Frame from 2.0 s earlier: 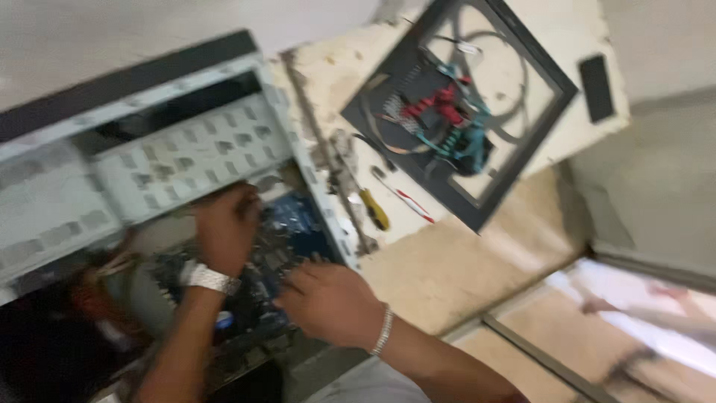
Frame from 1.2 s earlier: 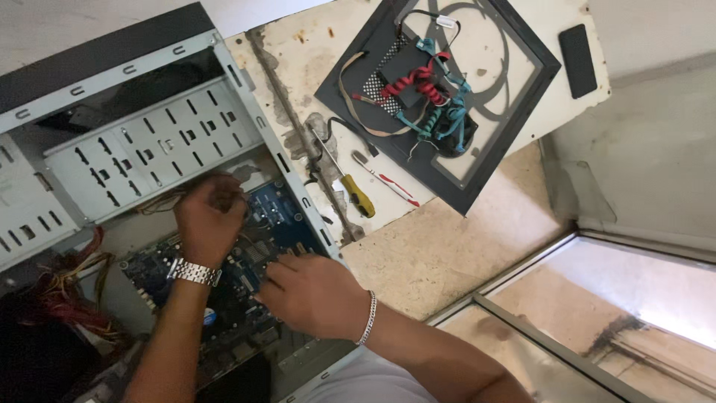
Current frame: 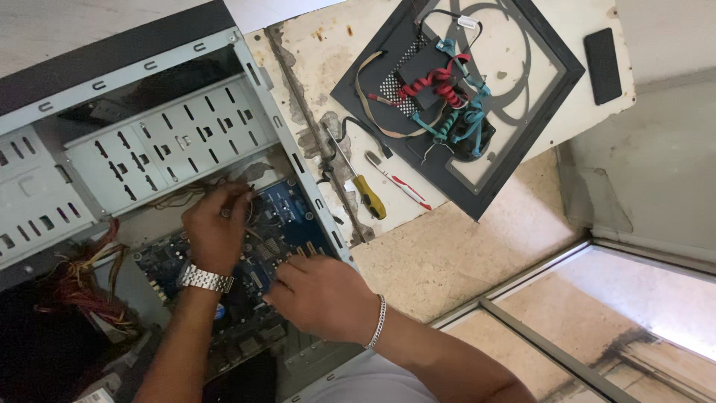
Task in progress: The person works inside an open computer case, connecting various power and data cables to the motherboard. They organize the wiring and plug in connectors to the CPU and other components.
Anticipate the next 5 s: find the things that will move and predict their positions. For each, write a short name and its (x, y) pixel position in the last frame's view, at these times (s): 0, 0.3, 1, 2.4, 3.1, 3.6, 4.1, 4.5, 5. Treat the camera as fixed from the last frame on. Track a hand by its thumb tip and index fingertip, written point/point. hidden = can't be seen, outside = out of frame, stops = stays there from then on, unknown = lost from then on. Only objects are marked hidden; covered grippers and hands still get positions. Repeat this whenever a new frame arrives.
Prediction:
thin multicolored front-panel wires: (227, 194) (220, 191) (210, 190) (202, 191) (200, 198) (187, 201) (179, 198) (194, 200) (182, 198)
left hand: (248, 195)/(248, 190) (246, 198)/(249, 189) (245, 204)/(250, 196) (240, 220)/(246, 211) (248, 213)/(251, 205) (251, 201)/(249, 191) (278, 193)/(260, 173) (276, 191)/(266, 180) (243, 198)/(243, 197)
right hand: (264, 292)/(288, 298) (264, 297)/(287, 302) (258, 298)/(281, 299) (249, 301)/(276, 302) (247, 332)/(247, 319) unknown

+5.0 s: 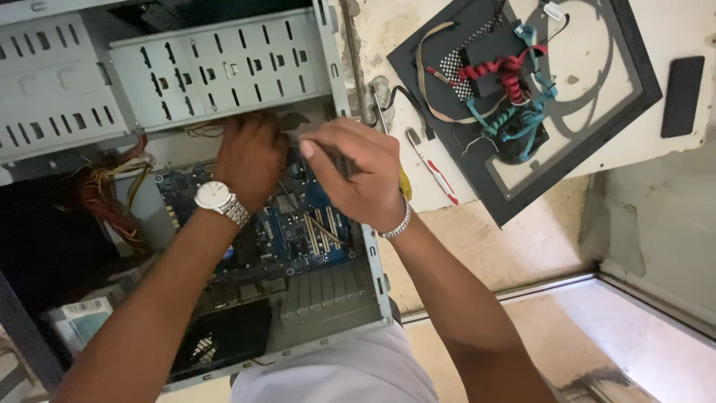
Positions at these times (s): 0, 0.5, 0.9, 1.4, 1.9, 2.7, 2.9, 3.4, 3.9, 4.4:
thin multicolored front-panel wires: (224, 128) (220, 131) (222, 130) (221, 126) (223, 127) (217, 124) (218, 124) (223, 120) (237, 120) (237, 120)
left hand: (278, 145)/(279, 144) (271, 145)/(277, 145) (278, 146)/(279, 145) (275, 145)/(277, 141) (280, 140)/(279, 140) (283, 137)/(279, 140) (287, 135)/(283, 139) (287, 137)/(287, 131) (221, 227)/(230, 208) (77, 368)/(67, 351)
right hand: (303, 142)/(290, 135) (299, 134)/(296, 138) (299, 135)/(294, 138) (298, 138)/(290, 141) (296, 143)/(291, 144) (294, 144)/(288, 143) (292, 146)/(286, 147) (297, 149)/(291, 150) (291, 152)/(284, 152) (281, 163)/(283, 163)

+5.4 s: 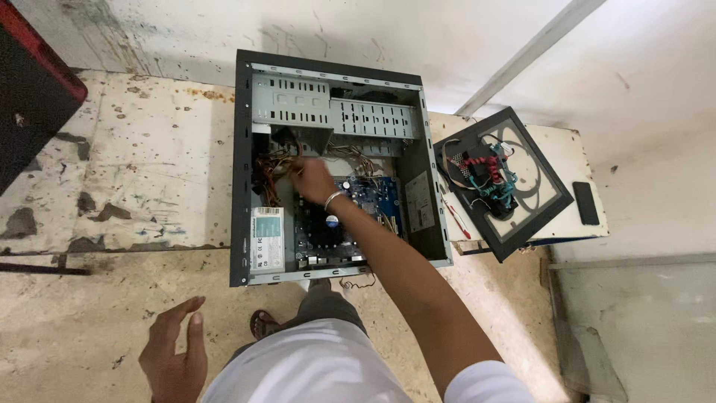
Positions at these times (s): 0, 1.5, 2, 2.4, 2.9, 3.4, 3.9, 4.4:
thick red-orange motherboard power cable: (275, 170) (312, 182) (324, 180) (326, 174) (320, 173) (327, 172) (331, 171) (315, 174)
yellow-black CPU power cable: hidden hidden hidden hidden hidden hidden (292, 184) (294, 211)
thin red-yellow-black drive power cable: hidden hidden (292, 184) (285, 184) (182, 212) (241, 163) stops
left hand: (195, 313)/(199, 300) (303, 230)/(303, 216) (306, 197)/(299, 165) (289, 181)/(287, 174) (114, 211)/(119, 215) (306, 192)/(286, 179) (295, 190)/(307, 201) (296, 232)/(296, 227)
right hand: (289, 173)/(287, 170) (346, 190)/(345, 185) (346, 182)/(349, 176) (353, 183)/(352, 178) (342, 181)/(343, 171) (344, 177)/(344, 170) (347, 177)/(347, 170) (337, 186)/(336, 177)

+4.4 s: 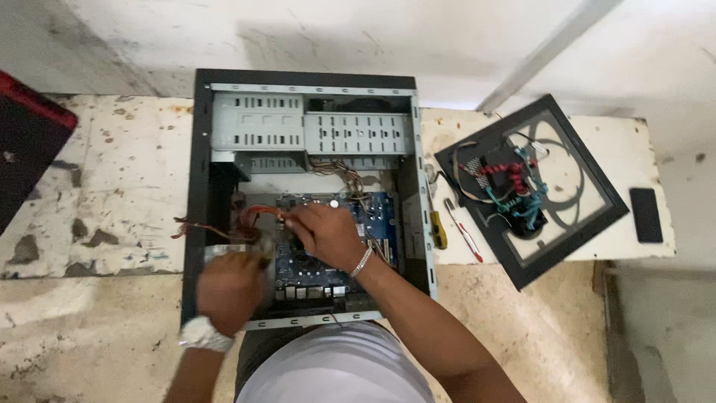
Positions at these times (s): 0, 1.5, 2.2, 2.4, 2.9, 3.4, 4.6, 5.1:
thick red-orange motherboard power cable: (266, 210) (271, 192) (288, 206) (294, 207) (300, 202) (285, 191) (279, 206) (283, 213)
yellow-black CPU power cable: (255, 244) (209, 219) stops
left hand: (257, 268)/(256, 262) (255, 228)/(249, 216) (299, 208)/(295, 204) (298, 205)/(298, 202) (301, 208)/(299, 204) (275, 199)/(276, 186) (296, 245)/(276, 224) (301, 248)/(286, 231)
right hand: (290, 224)/(291, 213) (298, 223)/(296, 205) (311, 208)/(295, 192) (306, 213)/(299, 201) (311, 210)/(308, 195) (410, 188)/(411, 178) (299, 242)/(296, 209) (302, 221)/(299, 221)

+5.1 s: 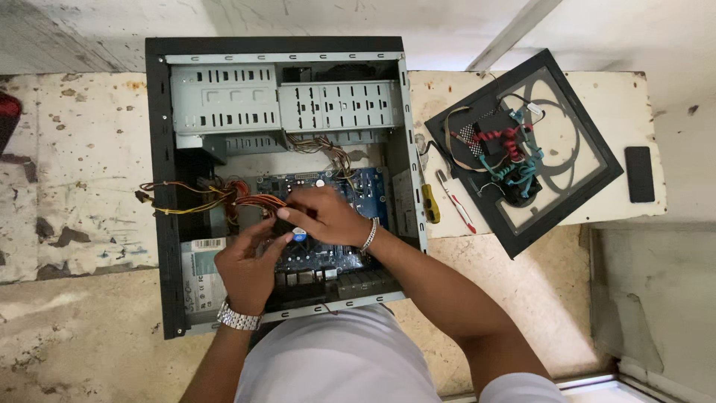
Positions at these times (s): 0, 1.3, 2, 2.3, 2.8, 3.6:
thick red-orange motherboard power cable: (263, 201) (262, 186) (254, 177) (262, 177) (262, 175) (271, 171)
left hand: (286, 237)/(269, 221) (292, 233)/(264, 197) (288, 173)/(291, 169) (297, 174)/(298, 168) (299, 178)/(300, 176) (305, 176)/(292, 178)
right hand: (285, 210)/(281, 210) (286, 211)/(288, 206) (398, 194)/(399, 186) (401, 199)/(400, 198) stops

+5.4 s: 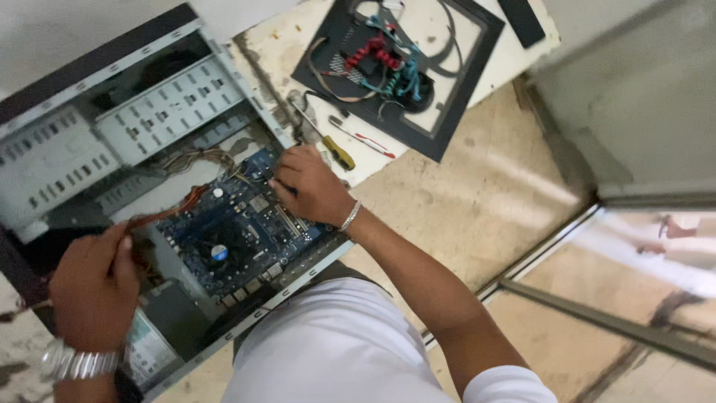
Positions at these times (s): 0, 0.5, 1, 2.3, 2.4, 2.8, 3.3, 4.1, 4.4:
yellow-black CPU power cable: (59, 295) (59, 295) (59, 295) (94, 324) (88, 330) (121, 340) (125, 346) (124, 323) (132, 304)
right hand: (266, 183)/(280, 184) (220, 203)/(223, 202) (153, 275)/(144, 271) (107, 348)/(61, 346) (93, 355)/(53, 346) outside outside/(68, 400) (88, 396)/(69, 387) (276, 208)/(266, 204)

